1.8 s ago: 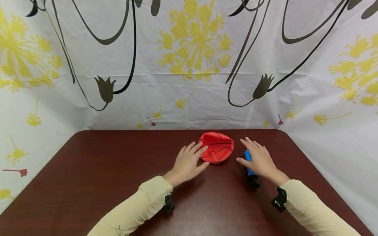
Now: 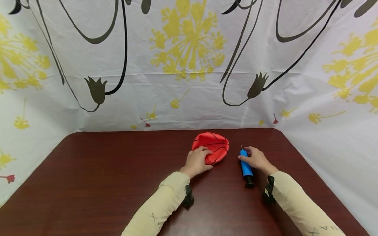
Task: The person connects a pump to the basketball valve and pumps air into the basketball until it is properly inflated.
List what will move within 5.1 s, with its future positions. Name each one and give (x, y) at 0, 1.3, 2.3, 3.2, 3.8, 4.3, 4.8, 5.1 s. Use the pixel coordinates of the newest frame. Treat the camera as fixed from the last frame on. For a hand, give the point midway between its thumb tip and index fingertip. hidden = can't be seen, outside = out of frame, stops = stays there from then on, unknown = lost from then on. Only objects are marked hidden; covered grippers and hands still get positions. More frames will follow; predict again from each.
red mini basketball: (211, 147) (211, 143) (208, 143) (209, 145) (205, 158) (201, 160) (189, 157) (186, 157)
blue hand pump with black plunger: (246, 167) (246, 167) (249, 168) (254, 170) (255, 172) (255, 175) (248, 178) (240, 186)
left hand: (215, 160) (215, 157) (212, 149) (213, 151) (206, 157) (207, 163) (200, 167) (198, 169)
right hand: (245, 153) (245, 157) (245, 158) (246, 160) (246, 159) (241, 161) (232, 167) (222, 177)

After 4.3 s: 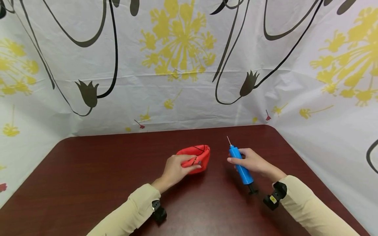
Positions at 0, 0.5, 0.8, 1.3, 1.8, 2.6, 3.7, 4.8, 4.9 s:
red mini basketball: (194, 159) (182, 156) (180, 156) (178, 156) (177, 156) (175, 155) (170, 152) (166, 149) (167, 150)
blue hand pump with black plunger: (242, 169) (237, 172) (229, 180) (222, 179) (218, 183) (217, 186) (214, 187) (209, 188) (209, 189)
left hand: (201, 162) (194, 165) (192, 168) (192, 167) (190, 168) (189, 168) (184, 165) (181, 163) (181, 164)
right hand: (234, 158) (226, 164) (216, 175) (210, 179) (207, 183) (204, 183) (200, 185) (193, 184) (193, 185)

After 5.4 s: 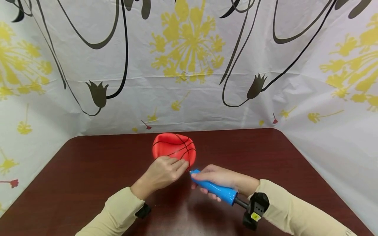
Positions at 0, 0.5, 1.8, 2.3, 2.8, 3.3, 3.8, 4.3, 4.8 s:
red mini basketball: (174, 151) (174, 152) (169, 146) (165, 147) (158, 152) (149, 158) (142, 164) (128, 167) (119, 168)
blue hand pump with black plunger: (217, 189) (215, 188) (206, 171) (200, 165) (197, 166) (192, 170) (184, 166) (175, 172) (161, 168)
left hand: (190, 164) (190, 165) (185, 159) (181, 160) (202, 162) (197, 167) (188, 166) (177, 170) (165, 169)
right hand: (197, 184) (194, 182) (211, 174) (210, 172) (202, 171) (200, 170) (210, 165) (208, 177) (227, 178)

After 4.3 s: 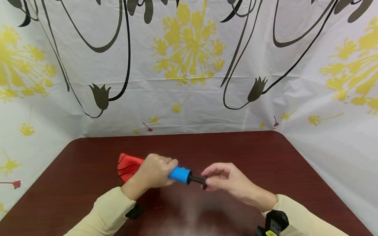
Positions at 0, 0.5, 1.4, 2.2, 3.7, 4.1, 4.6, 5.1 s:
red mini basketball: (130, 168) (121, 169) (125, 168) (127, 165) (131, 168) (137, 161) (132, 165) (140, 156)
blue hand pump with black plunger: (176, 173) (162, 170) (166, 169) (167, 165) (174, 169) (180, 167) (172, 168) (176, 171)
left hand: (178, 171) (166, 170) (170, 170) (172, 167) (176, 170) (181, 167) (177, 168) (179, 171)
right hand: (209, 178) (228, 180) (221, 176) (228, 174) (220, 179) (214, 176) (232, 176) (202, 183)

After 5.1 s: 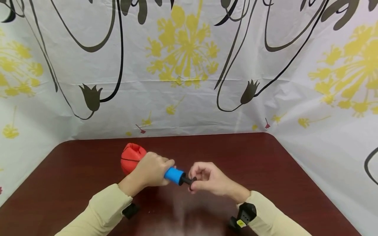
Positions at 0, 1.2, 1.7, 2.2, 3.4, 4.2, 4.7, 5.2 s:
red mini basketball: (133, 159) (119, 171) (126, 172) (125, 167) (132, 173) (126, 180) (121, 179) (115, 177)
left hand: (174, 174) (169, 173) (172, 176) (174, 173) (177, 175) (173, 177) (169, 180) (168, 175)
right hand: (197, 185) (220, 182) (214, 187) unknown

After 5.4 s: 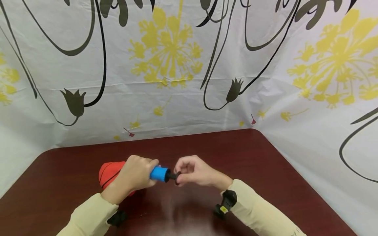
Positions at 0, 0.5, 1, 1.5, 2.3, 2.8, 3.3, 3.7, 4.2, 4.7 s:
red mini basketball: (112, 175) (99, 180) (104, 181) (112, 181) (116, 182) (106, 181) (117, 183) (109, 183) (119, 181) (120, 185)
blue hand pump with black plunger: (155, 172) (150, 174) (153, 176) (155, 179) (161, 173) (149, 171) (159, 178) (151, 177) (159, 177) (163, 178)
right hand: (183, 178) (208, 179) (195, 182) (181, 183) (193, 175) (209, 176) (188, 182) (213, 186) (195, 183) (193, 182)

